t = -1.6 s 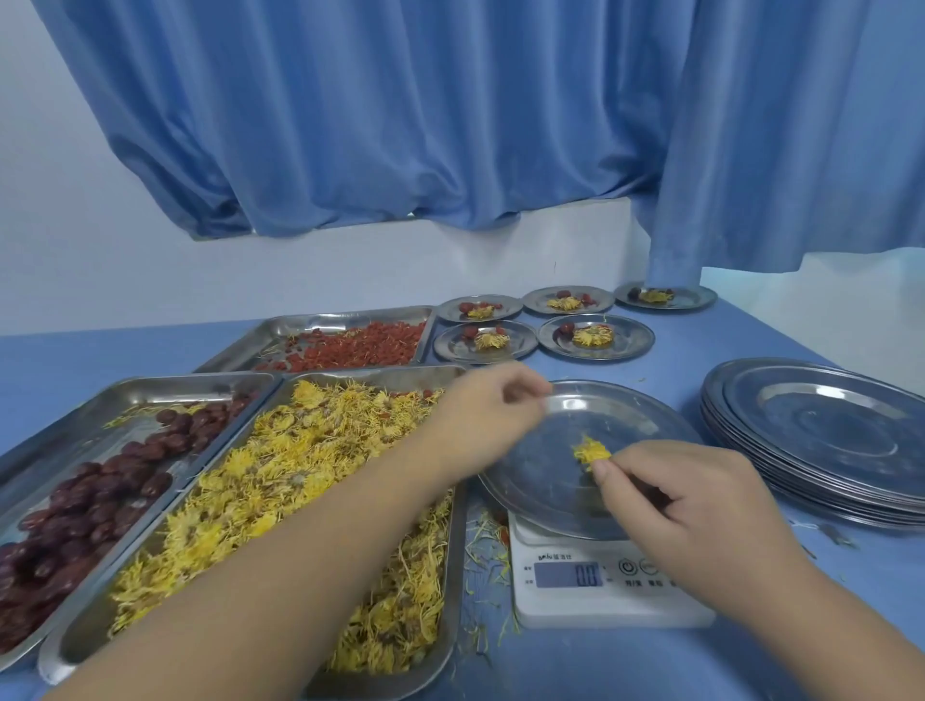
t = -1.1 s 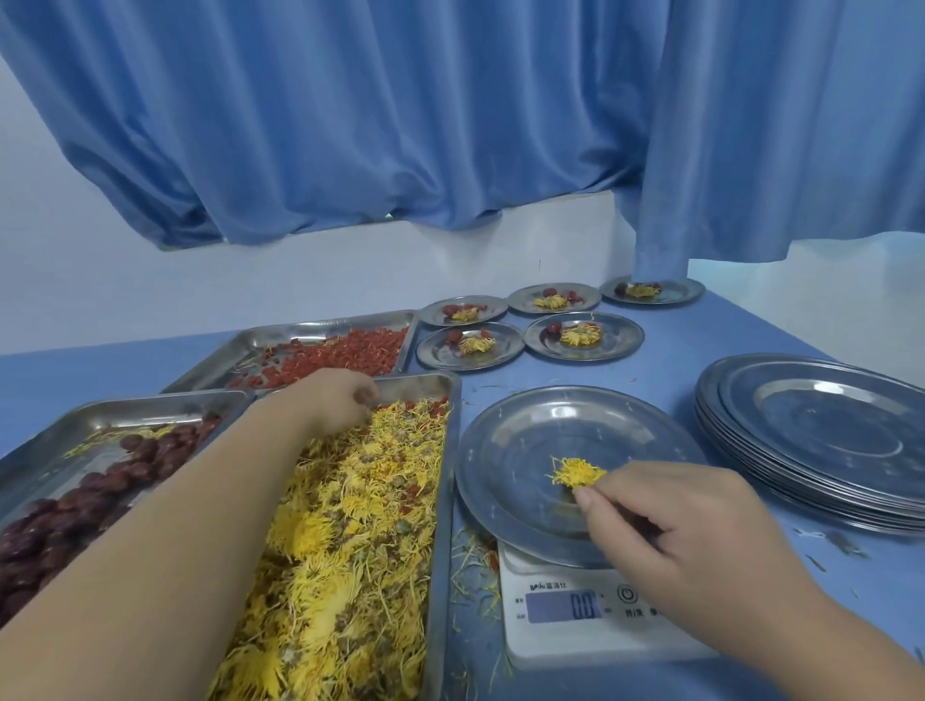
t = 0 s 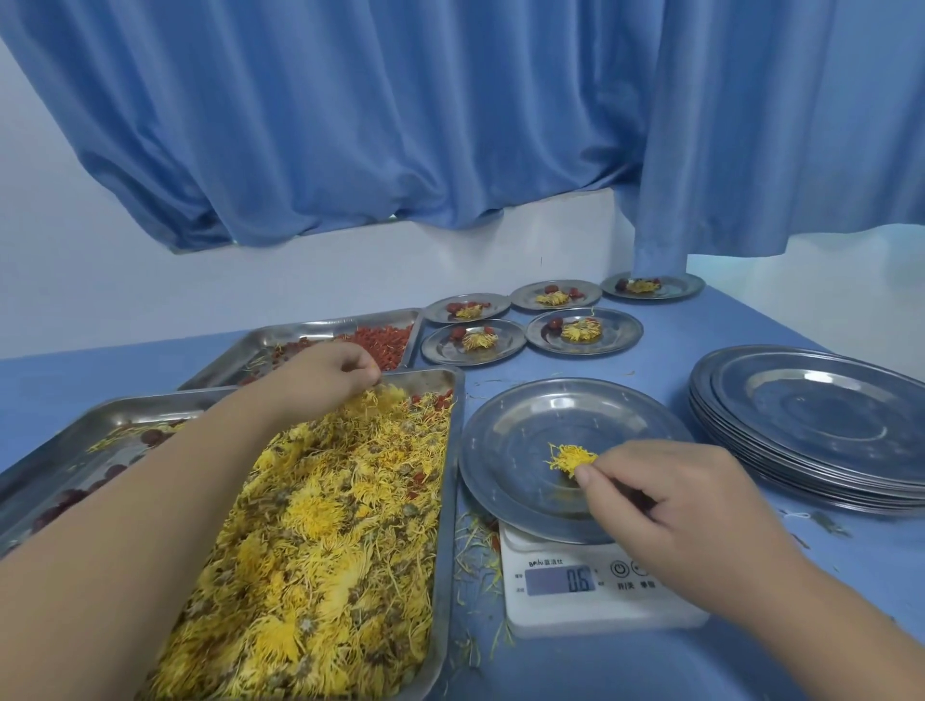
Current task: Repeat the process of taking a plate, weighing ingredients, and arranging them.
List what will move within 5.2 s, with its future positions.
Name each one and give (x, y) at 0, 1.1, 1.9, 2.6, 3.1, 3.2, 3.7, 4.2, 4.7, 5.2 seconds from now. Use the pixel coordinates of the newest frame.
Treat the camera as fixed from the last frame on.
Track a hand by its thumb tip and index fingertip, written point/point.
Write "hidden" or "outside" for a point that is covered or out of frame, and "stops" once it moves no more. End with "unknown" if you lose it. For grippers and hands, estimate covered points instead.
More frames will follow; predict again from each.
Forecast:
small tuft of yellow petals: hidden hidden (519, 454) (364, 404) hidden hidden hidden hidden hidden hidden
dark red date: hidden hidden hidden hidden hidden hidden hidden (211, 400) (517, 418) (518, 471)
left hand: (378, 371)/(376, 388) (572, 459)/(573, 430) (511, 444)/(545, 426) (368, 411)/(378, 394) (214, 427)/(222, 435) (179, 444)/(186, 453) (154, 473)/(181, 471) (238, 399)/(245, 394) (540, 421)/(551, 414) (378, 297)/(389, 306)
right hand: (589, 465)/(638, 510) (624, 435)/(670, 484) (612, 441)/(659, 491) (557, 493)/(550, 507) (498, 470)/(493, 484) (470, 469)/(464, 482) (490, 481)/(481, 489) (532, 458)/(522, 478) (596, 424)/(575, 436) (517, 351)/(530, 376)

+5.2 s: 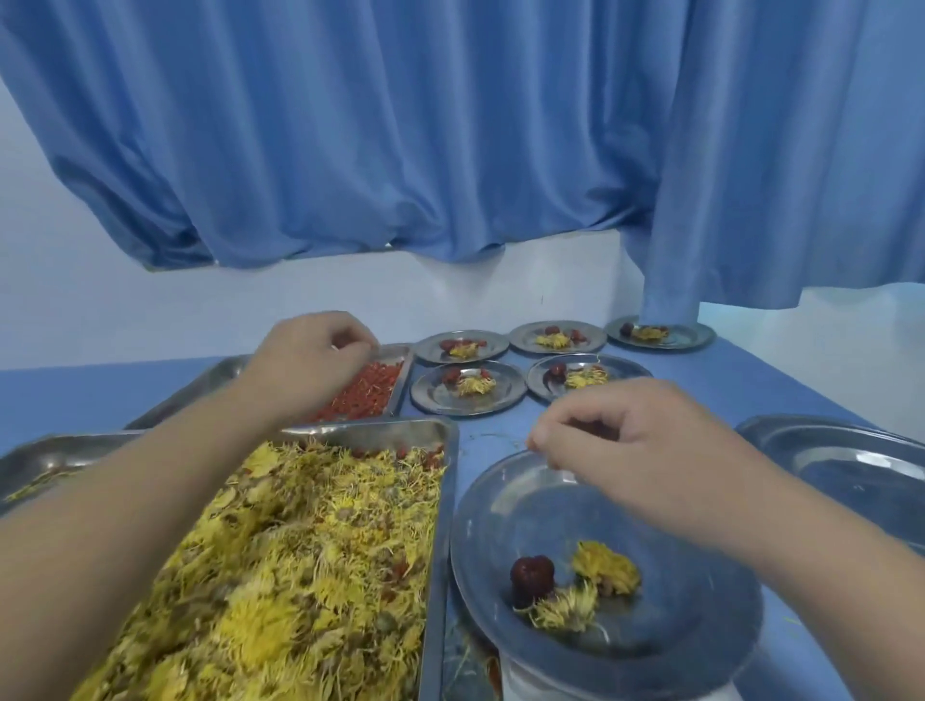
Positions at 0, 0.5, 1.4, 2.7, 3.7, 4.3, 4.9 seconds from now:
pinch of red goji berries: hidden hidden hidden (348, 395) (560, 468) (565, 522) (565, 522)
left hand: (364, 341)/(377, 351) (369, 394)/(366, 404) (352, 410)/(354, 417) (348, 395)/(354, 398) (549, 461)/(587, 456) (564, 481)/(581, 482) (442, 436)/(471, 433)
right hand: (537, 429)/(550, 460) (561, 399)/(582, 424) (548, 402)/(594, 432) (569, 392)/(586, 421) (623, 340)/(632, 375) (660, 315)/(676, 345) (715, 465)/(711, 491)

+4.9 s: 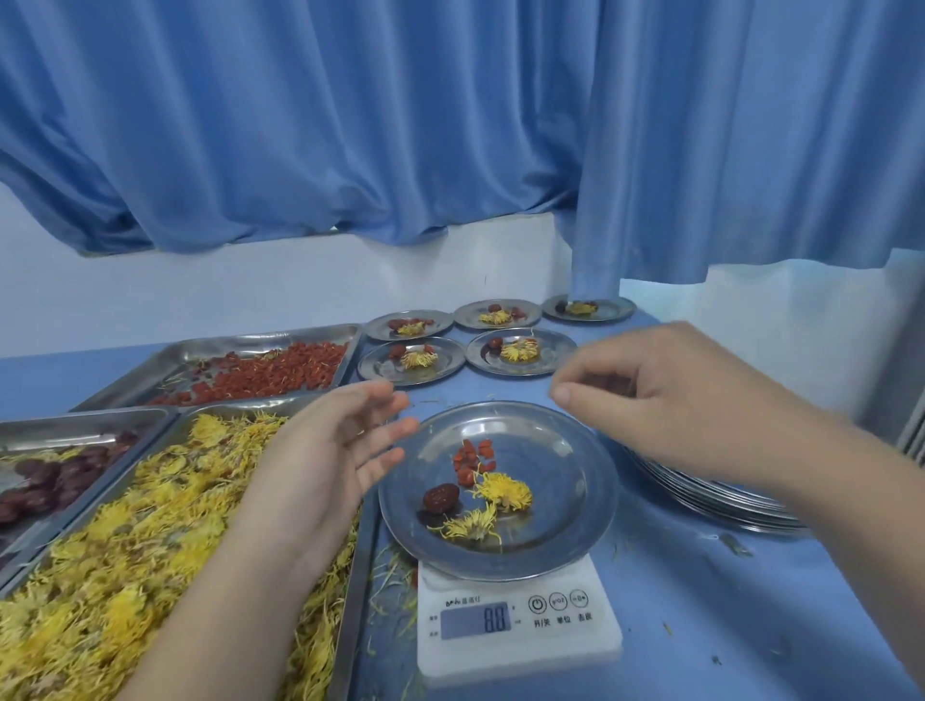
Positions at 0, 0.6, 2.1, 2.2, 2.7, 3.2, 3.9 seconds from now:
large round steel plate: (497, 489) (499, 486) (657, 342) (658, 342) (632, 337) stops
round yellow chrysanthemum: (503, 491) (507, 491) (659, 345) (658, 346) (630, 340) stops
pale ragged chrysanthemum: (471, 525) (473, 524) (637, 353) (638, 352) (613, 348) stops
dark red date: (439, 499) (443, 497) (623, 344) (621, 344) (609, 324) stops
pinch of red goji berries: (474, 461) (475, 460) (637, 339) (636, 341) (618, 335) stops
left hand: (363, 388)/(389, 385) (361, 408)/(378, 392) (481, 270)/(487, 249) (496, 275)/(500, 255) (514, 276)/(518, 256) (547, 274)/(561, 258) (420, 410)/(436, 404)
right hand: (556, 391)/(558, 412) (595, 491)/(608, 484) (723, 356)/(725, 345) (723, 355)/(722, 345) (672, 335)/(676, 331) (671, 318)/(675, 325) (680, 455)/(675, 461)

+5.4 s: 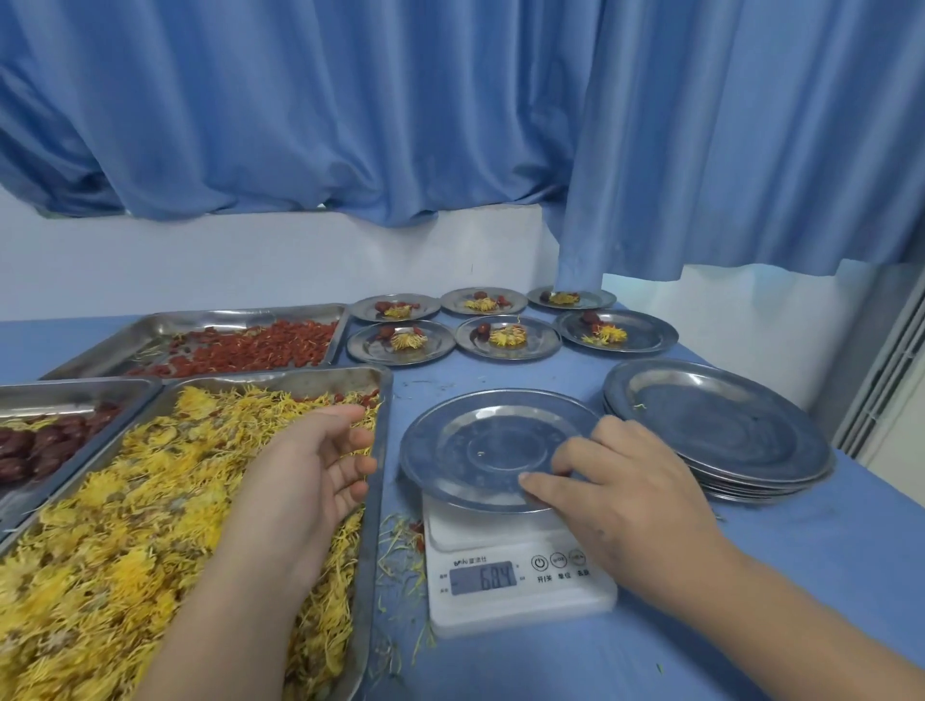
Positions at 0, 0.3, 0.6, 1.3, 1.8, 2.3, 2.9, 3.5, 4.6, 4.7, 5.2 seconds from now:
small round steel plate: (504, 448) (503, 457) stops
spiky yellow chrysanthemum: hidden hidden hidden hidden hidden hidden hidden hidden (281, 412) (290, 421) (452, 429)
left hand: (354, 411)/(371, 405) (361, 415)/(380, 408) (359, 419)/(381, 411) (364, 428)/(383, 418) (371, 427)/(389, 421) (367, 433)/(390, 423) (344, 412)/(367, 399) (280, 468)/(304, 442) (272, 424)/(282, 418) (280, 431)/(296, 414) (441, 433)/(445, 412)
right hand: (556, 481)/(533, 475) (538, 509)/(534, 502) (523, 555)/(543, 546) (585, 631)/(583, 578) (579, 623)/(582, 569) (569, 630)/(594, 574) (548, 569)/(615, 569) (488, 534)/(560, 558) (504, 543)/(586, 558) (504, 543)/(587, 559) (512, 530)/(597, 548)

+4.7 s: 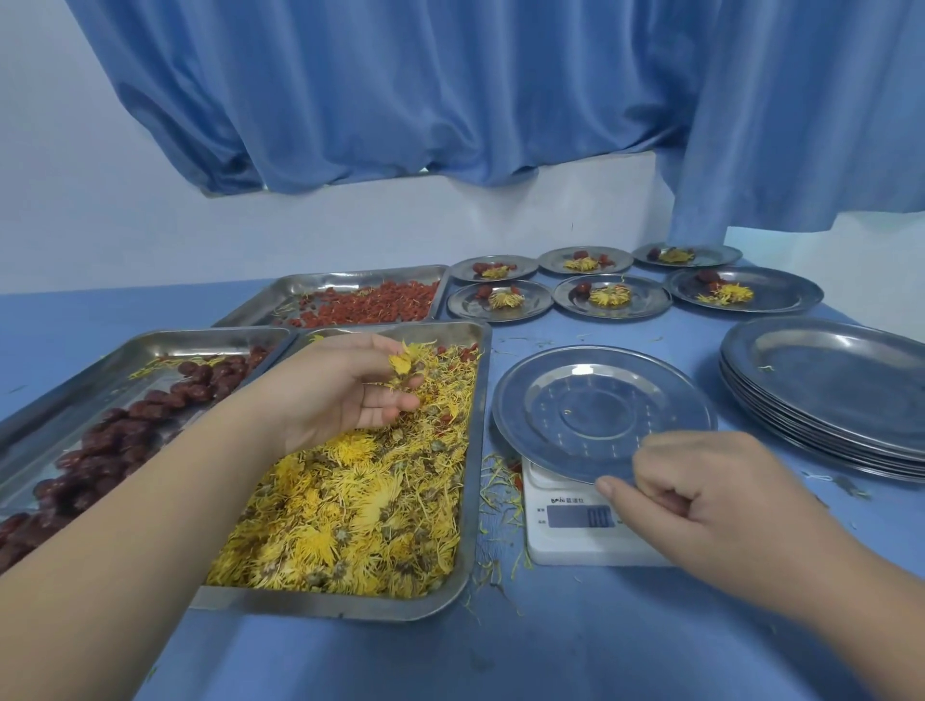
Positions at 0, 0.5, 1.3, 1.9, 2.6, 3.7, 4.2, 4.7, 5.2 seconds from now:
spiky yellow chrysanthemum: (405, 361) (552, 376) (609, 425) stops
narrow yellow chrysanthemum: hidden hidden hidden hidden (473, 364) hidden (562, 418) stops
oblong dark red date: hidden hidden hidden hidden hidden hidden (195, 409) (346, 398) (530, 384)
left hand: (396, 369)/(409, 356) (542, 379)/(546, 360) (475, 385)/(480, 373) (391, 410)/(384, 398) (468, 352)/(481, 350) (206, 354)/(226, 365) (196, 417)/(211, 408) (371, 354)/(386, 345) (545, 380)/(575, 368)
right hand: (605, 482)/(697, 502) (614, 471)/(708, 492) (613, 474)/(710, 492) (612, 481)/(702, 504) (624, 470)/(720, 494) (414, 442)/(477, 472) (435, 456)/(500, 481) (536, 383)/(609, 419) (550, 263)/(582, 300)

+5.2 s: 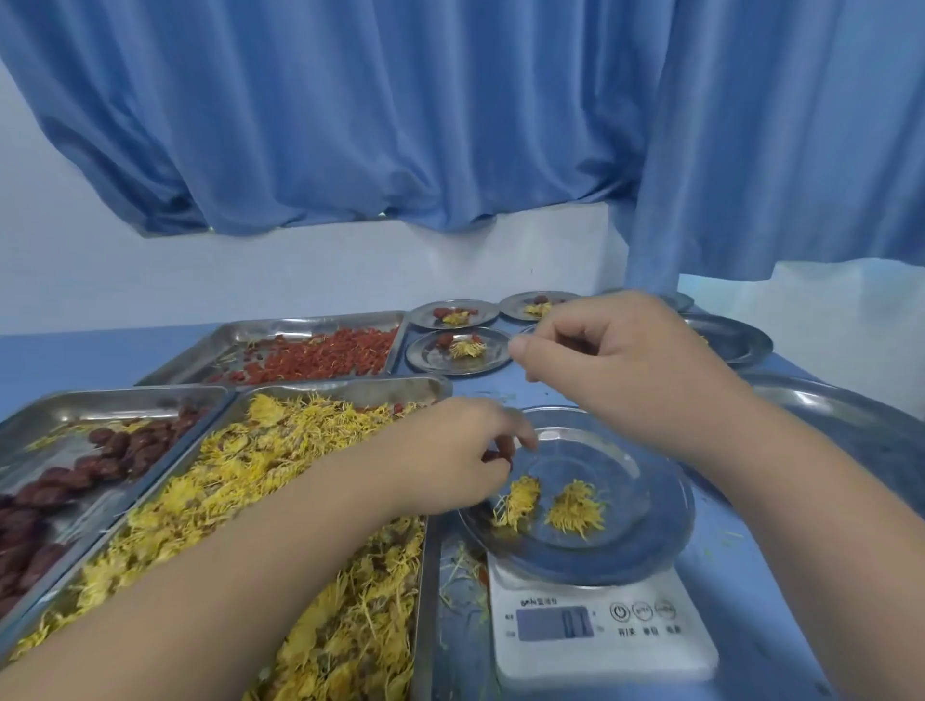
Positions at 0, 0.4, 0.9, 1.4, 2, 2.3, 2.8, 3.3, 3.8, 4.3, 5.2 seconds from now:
oblong dark red date: (494, 457) (505, 496) stops
pinch of red goji berries: hidden hidden hidden hidden hidden hidden hidden hidden hidden (339, 351) (529, 400)
left hand: (510, 455)/(542, 439) (432, 370)/(446, 366) (334, 360)/(326, 375) (345, 379)/(328, 385) (318, 382)/(317, 388) (320, 376)/(334, 380) (346, 375)/(339, 386) (320, 375)/(332, 381) (315, 374)/(341, 384) (331, 354)/(341, 351) (530, 398)/(544, 386)
right hand: (512, 338)/(548, 378) (479, 319)/(521, 350) (494, 343)/(524, 368) (505, 338)/(530, 363) (507, 340)/(535, 365) (506, 340)/(536, 365) (507, 338)/(537, 366) (511, 336)/(542, 360) (516, 332)/(549, 355) (521, 326)/(549, 349) (560, 270)/(588, 301)

